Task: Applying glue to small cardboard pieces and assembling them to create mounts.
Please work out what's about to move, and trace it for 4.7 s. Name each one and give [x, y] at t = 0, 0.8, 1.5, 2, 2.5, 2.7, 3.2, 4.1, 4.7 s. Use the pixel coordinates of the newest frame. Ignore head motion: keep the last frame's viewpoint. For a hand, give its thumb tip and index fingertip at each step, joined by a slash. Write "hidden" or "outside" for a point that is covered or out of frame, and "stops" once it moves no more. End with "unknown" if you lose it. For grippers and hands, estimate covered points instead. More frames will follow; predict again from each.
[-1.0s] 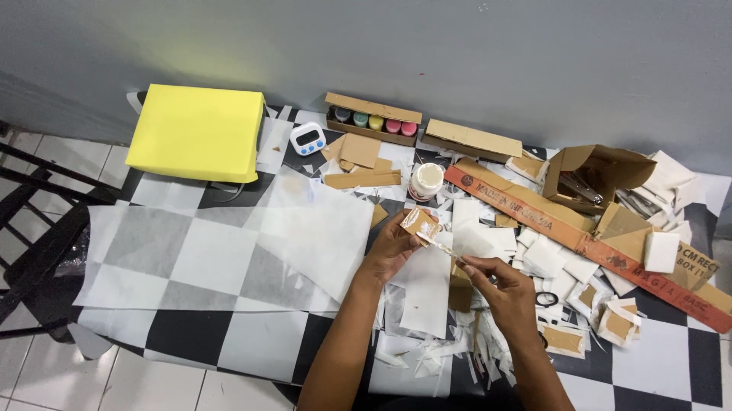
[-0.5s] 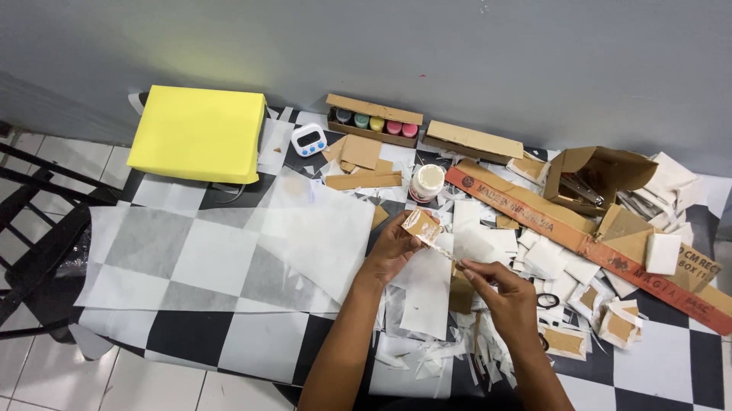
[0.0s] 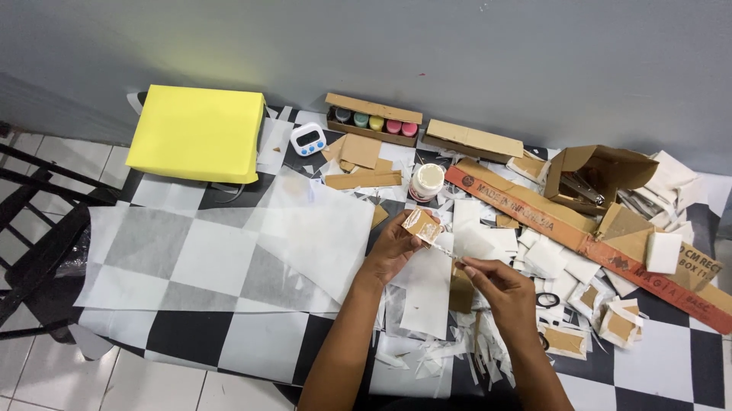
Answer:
flat glue applicator stick: [443, 250] [442, 243] [453, 237] [448, 246] [444, 244] [447, 242] [441, 249] [456, 241] [455, 241]
right hand: [466, 273]/[465, 260] [464, 272]/[463, 257] [479, 256]/[474, 245] [471, 263]/[467, 249] [466, 261]/[460, 250] [470, 261]/[464, 250] [464, 267]/[460, 260] [480, 264]/[474, 258] [475, 263]/[470, 253]

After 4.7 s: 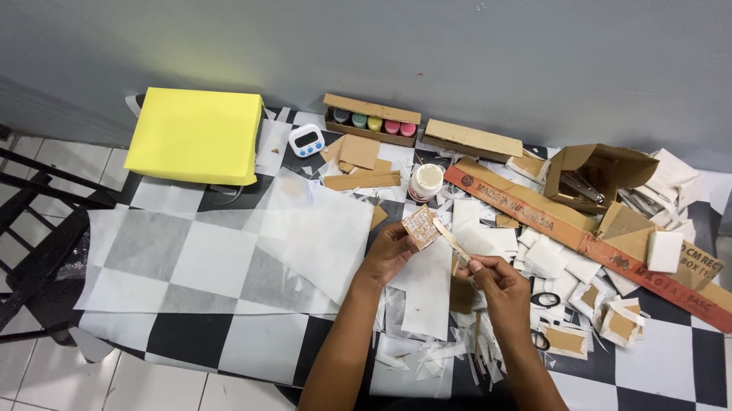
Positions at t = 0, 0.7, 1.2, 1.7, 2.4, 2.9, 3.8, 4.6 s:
small cardboard square: [422, 226] [408, 215] [406, 215] [408, 218] [419, 230] [415, 225] stops
flat glue applicator stick: [453, 241] [438, 172] [426, 176] [458, 207] [464, 224] [461, 233] stops
left hand: [419, 234]/[424, 221] [389, 216]/[412, 205] [389, 217]/[410, 205] [393, 226]/[413, 205] [400, 227]/[427, 218] [391, 219]/[424, 213] [395, 221]/[426, 216] [395, 225]/[423, 208]
right hand: [473, 263]/[468, 253] [450, 171]/[450, 170] [431, 173]/[435, 173] [498, 207]/[493, 203] [489, 222]/[486, 213] [489, 245]/[487, 232] stops

